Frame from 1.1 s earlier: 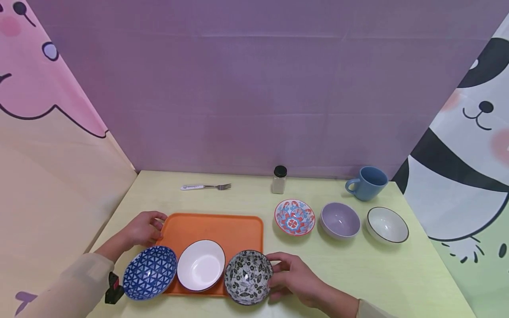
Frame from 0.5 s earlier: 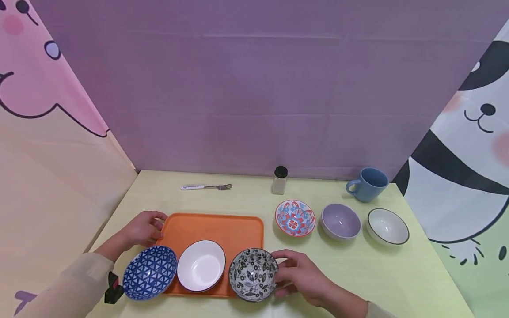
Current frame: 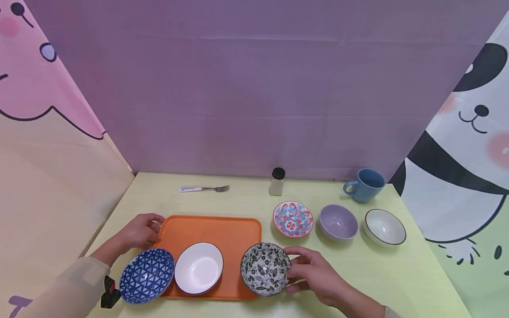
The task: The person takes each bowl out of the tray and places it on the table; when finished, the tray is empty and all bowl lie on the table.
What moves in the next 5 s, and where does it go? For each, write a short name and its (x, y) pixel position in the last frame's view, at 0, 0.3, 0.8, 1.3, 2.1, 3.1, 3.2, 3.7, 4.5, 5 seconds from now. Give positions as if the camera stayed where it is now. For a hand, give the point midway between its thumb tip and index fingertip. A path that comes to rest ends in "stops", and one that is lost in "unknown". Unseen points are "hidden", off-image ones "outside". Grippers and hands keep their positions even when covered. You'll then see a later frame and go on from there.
black and white floral bowl: (266, 269) (278, 268) (289, 270) stops
right hand: (276, 258) (286, 259) (297, 260) (297, 262) (298, 265) (302, 262) (303, 258) (288, 245) (234, 240) (216, 245)

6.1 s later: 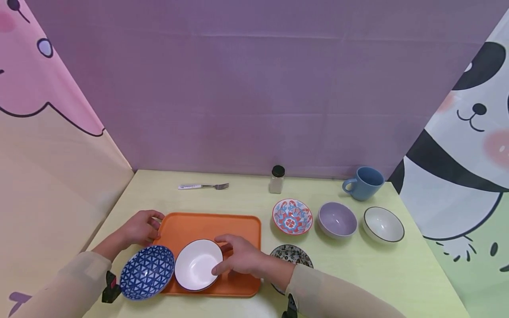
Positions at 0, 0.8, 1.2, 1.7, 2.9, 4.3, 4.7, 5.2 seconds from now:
white bowl with dark rim: (199, 265) (199, 265) (199, 265) (200, 265) (221, 252) (278, 239) (303, 239) (327, 243)
right hand: (207, 254) (206, 258) (208, 255) (210, 253) (232, 239) (289, 230) (312, 232) (336, 237)

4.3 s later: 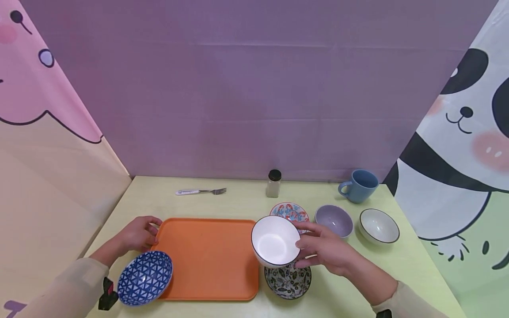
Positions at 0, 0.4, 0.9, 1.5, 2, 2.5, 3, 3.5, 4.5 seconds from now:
white bowl with dark rim: (276, 241) (300, 241) (325, 245) (339, 257) (340, 265) (342, 269) stops
right hand: (286, 232) (309, 234) (333, 239) (344, 254) (345, 262) (345, 266) (348, 269) (349, 270) (328, 247)

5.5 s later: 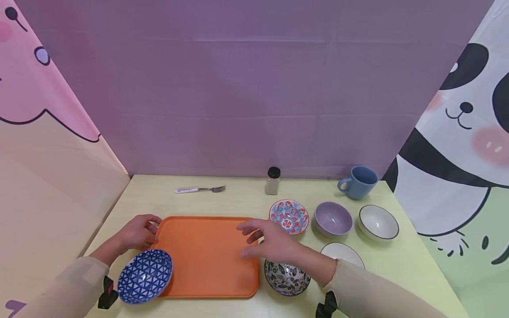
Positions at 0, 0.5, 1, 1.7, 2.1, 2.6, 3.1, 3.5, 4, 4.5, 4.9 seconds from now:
blue triangle-patterned bowl: (145, 276) (145, 276) (145, 276) (145, 276) (146, 278) (146, 277) (146, 278) (146, 279) (153, 279) (160, 282) (169, 283)
right hand: (231, 239) (199, 248) (177, 256) (162, 263) (159, 267) (157, 270) (156, 269) (157, 269) (163, 268) (171, 269) (179, 269)

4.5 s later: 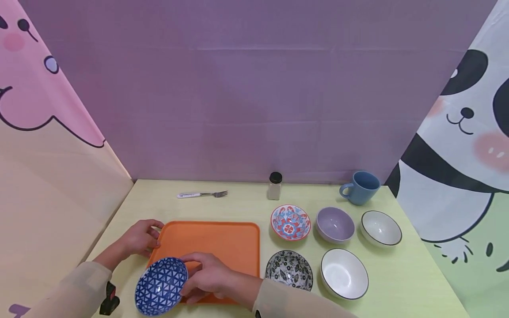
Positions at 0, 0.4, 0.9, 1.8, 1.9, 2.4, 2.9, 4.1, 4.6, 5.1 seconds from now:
blue triangle-patterned bowl: (161, 286) (170, 288) (184, 287) (220, 262) (224, 260) (257, 250) (288, 245) (360, 248) (383, 254) (397, 266)
right hand: (172, 274) (181, 273) (195, 270) (231, 248) (236, 246) (267, 239) (297, 234) (366, 242) (389, 251) (406, 269)

